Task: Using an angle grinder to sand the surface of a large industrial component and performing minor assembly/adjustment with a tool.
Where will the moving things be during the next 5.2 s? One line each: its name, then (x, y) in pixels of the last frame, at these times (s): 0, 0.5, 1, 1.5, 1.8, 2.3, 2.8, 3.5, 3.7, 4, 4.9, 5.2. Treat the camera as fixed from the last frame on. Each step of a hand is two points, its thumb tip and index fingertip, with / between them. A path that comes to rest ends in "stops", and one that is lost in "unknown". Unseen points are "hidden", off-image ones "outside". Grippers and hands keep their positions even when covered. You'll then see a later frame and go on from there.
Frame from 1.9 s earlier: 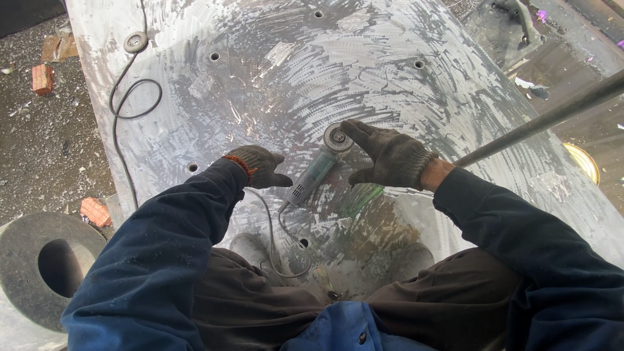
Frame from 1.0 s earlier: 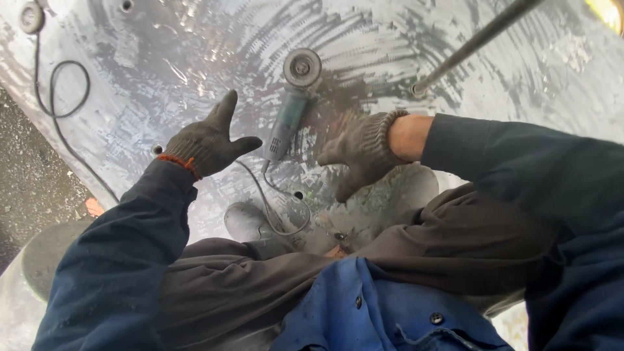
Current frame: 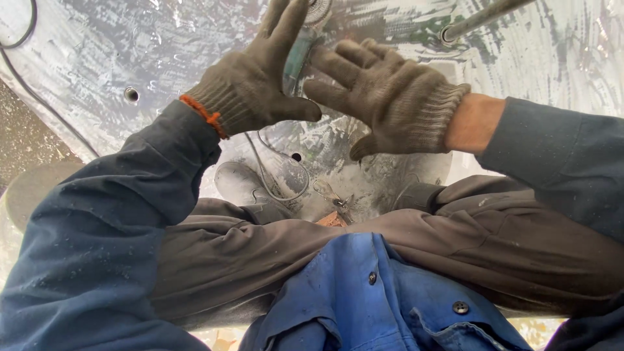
green corded angle grinder: (298, 54) (298, 54) (303, 40) (343, 71) (409, 75) (423, 72) (415, 80) (412, 89) (420, 88) (416, 81) (414, 81) (415, 86)
left hand: (317, 112)/outside (328, 104)/(310, 15) (318, 88)/(282, 44) (359, 95)/(352, 98) (407, 125)/(392, 96) (391, 108)/(385, 58) (366, 35)/(370, 18) (379, 47)/(375, 40) (384, 43)/(387, 27) (376, 51)/(379, 19) (365, 21)/(369, 26) (370, 45)/(377, 32)
right hand: (357, 163)/(306, 82) (361, 154)/(341, 97) (383, 96)/(371, 52) (401, 82)/(411, 31) (422, 30)/outside (401, 92)/(423, 42) (393, 115)/(403, 51) (394, 128)/(392, 75) (396, 130)/(393, 75) (392, 124)/(394, 69) (390, 123)/(391, 64) (394, 120)/(393, 53)

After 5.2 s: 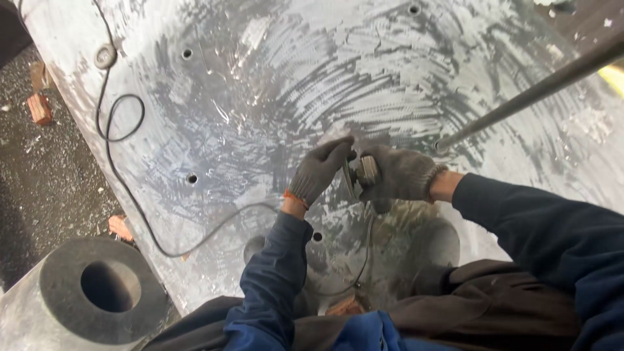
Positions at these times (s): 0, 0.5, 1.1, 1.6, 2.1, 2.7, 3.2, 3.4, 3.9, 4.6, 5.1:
left hand: (342, 148)/(349, 139) (339, 151)/(351, 145) (343, 151)/(350, 150) (335, 142)/(347, 137) (340, 148)/(353, 161) (365, 181)/(360, 139) (356, 156)/(355, 138) (349, 150)/(347, 141) (346, 148)/(357, 157) (350, 150)/(355, 153) (351, 152)/(358, 154)
right hand: (365, 200)/(361, 152) (363, 205)/(359, 163) (365, 199)/(359, 156) (364, 203)/(360, 161) (368, 195)/(365, 161) (369, 190)/(367, 159) (366, 196)/(362, 175) (365, 197)/(360, 177) (364, 189)/(359, 172) (365, 175)/(356, 164) (365, 181)/(355, 164)

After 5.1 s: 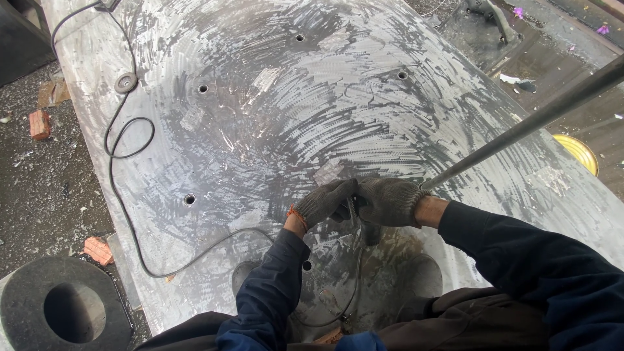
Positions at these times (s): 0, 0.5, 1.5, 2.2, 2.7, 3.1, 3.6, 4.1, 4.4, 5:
left hand: (350, 183)/(354, 186) (351, 184)/(354, 188) (351, 184)/(355, 185) (353, 185)/(357, 187) (353, 186)/(359, 184) (355, 187)/(360, 183) (361, 199)/(356, 174) (358, 197)/(358, 173) (350, 181)/(350, 165) (353, 187)/(354, 182)

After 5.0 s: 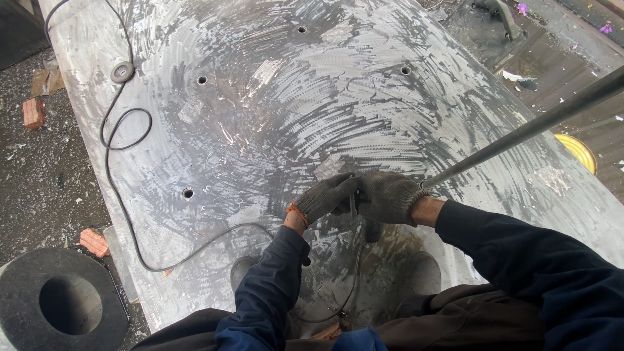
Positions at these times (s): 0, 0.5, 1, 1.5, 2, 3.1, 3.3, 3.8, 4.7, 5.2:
green corded angle grinder: (365, 211) (367, 208) (367, 210) (367, 210) (370, 213) (371, 210) (366, 212) (352, 202) (342, 194) (345, 197)
left hand: (353, 182)/(353, 176) (364, 205)/(364, 168) (356, 182)/(358, 165) (356, 181)/(355, 173) (366, 200)/(366, 171) (369, 177)/(358, 168) (368, 175)/(357, 161) (355, 171)/(349, 154) (343, 213)/(335, 164) (347, 214)/(349, 162)
right hand: (355, 209)/(354, 192) (359, 207)/(365, 190) (357, 210)/(363, 193) (358, 211)/(359, 191) (362, 210)/(366, 197) (363, 205)/(369, 192) (359, 204)/(364, 188) (345, 198)/(353, 183) (346, 205)/(351, 184) (346, 197)/(354, 182)

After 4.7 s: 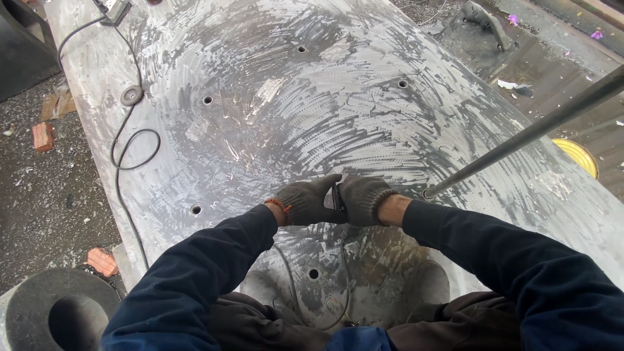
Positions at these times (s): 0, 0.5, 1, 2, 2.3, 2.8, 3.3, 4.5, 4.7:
green corded angle grinder: (343, 204) (346, 207) (344, 208) (339, 208) (339, 208) (338, 209) (337, 209) (331, 216) (331, 216)
left hand: (344, 222)/(335, 175) (348, 223)/(348, 172) (339, 223)/(348, 172) (341, 230)/(340, 187) (341, 233)/(341, 188) (339, 231)/(343, 178) (336, 230)/(345, 174) (333, 239)/(335, 185) (335, 238)/(338, 183)
right hand: (348, 215)/(352, 194) (347, 207)/(355, 192) (345, 206)/(354, 198) (341, 224)/(348, 206) (342, 222)/(346, 206) (339, 214)/(344, 197) (338, 212)/(345, 200) (332, 232)/(339, 216) (335, 230)/(341, 215)

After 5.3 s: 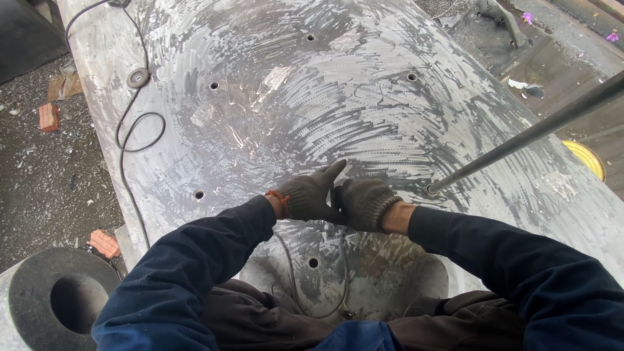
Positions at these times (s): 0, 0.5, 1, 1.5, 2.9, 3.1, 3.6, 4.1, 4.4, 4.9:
left hand: (343, 226)/(342, 161) (340, 228)/(352, 168) (346, 228)/(352, 167) (341, 225)/(341, 174) (342, 231)/(353, 170) (342, 230)/(354, 169) (342, 229)/(354, 169) (341, 228)/(352, 170) (342, 207)/(332, 171) (339, 228)/(339, 180)
right hand: (339, 219)/(342, 203) (343, 211)/(351, 203) (342, 211)/(348, 203) (340, 220)/(344, 206) (344, 211)/(357, 204) (344, 210)/(356, 203) (344, 210)/(356, 205) (345, 211)/(354, 202) (344, 214)/(349, 197) (340, 220)/(345, 203)

